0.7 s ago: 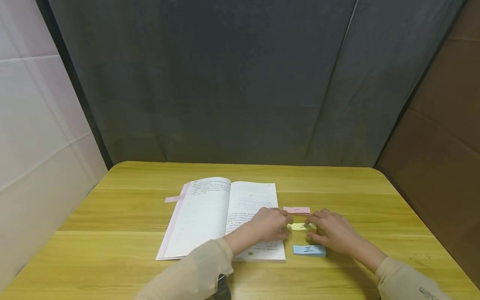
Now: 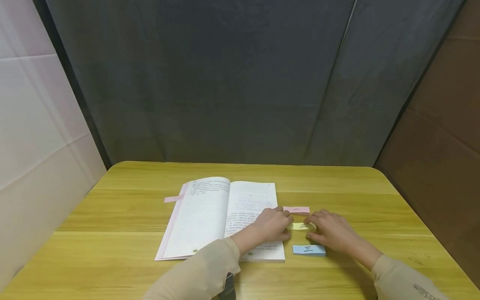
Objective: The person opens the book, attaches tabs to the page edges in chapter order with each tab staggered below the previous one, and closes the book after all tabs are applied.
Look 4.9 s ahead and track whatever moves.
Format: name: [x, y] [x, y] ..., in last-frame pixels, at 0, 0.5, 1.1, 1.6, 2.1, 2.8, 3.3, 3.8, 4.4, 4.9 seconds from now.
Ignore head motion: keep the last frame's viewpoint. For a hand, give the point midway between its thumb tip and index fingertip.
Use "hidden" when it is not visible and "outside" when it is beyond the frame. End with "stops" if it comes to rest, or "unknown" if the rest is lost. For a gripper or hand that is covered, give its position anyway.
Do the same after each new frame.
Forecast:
yellow sticky tab pad: [301, 227] [301, 227] [301, 227] [296, 224] [283, 226] [274, 229] stops
left hand: [278, 229] [280, 227] [279, 227] [277, 224] [263, 227] [258, 229] stops
right hand: [294, 228] [294, 228] [294, 228] [291, 224] [281, 222] [280, 226] stops

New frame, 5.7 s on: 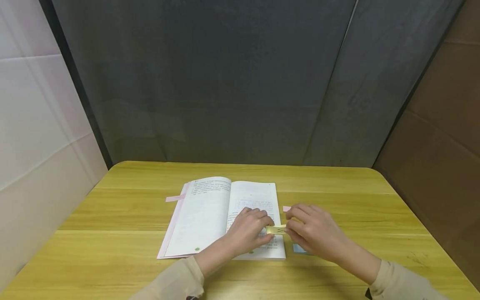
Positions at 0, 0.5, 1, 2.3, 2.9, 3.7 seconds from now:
yellow sticky tab pad: [275, 231] [284, 224] [294, 223] [304, 230] stops
single yellow sticky tab: [280, 228] [289, 218] [302, 213] [308, 211] [306, 209] [288, 199]
left hand: [263, 229] [264, 224] [274, 222] [283, 229] [272, 221] [249, 213]
right hand: [276, 228] [290, 218] [306, 212] [312, 211] [309, 209] [289, 200]

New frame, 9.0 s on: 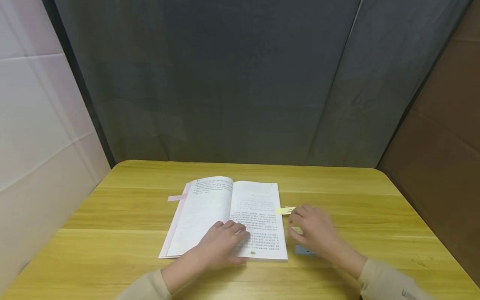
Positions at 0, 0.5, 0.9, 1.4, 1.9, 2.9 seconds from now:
single yellow sticky tab: [288, 211] [288, 211] [288, 211] [288, 211] [288, 212] [245, 174]
left hand: [237, 247] [236, 247] [234, 246] [232, 244] [228, 242] [221, 226]
right hand: [278, 225] [268, 255] stops

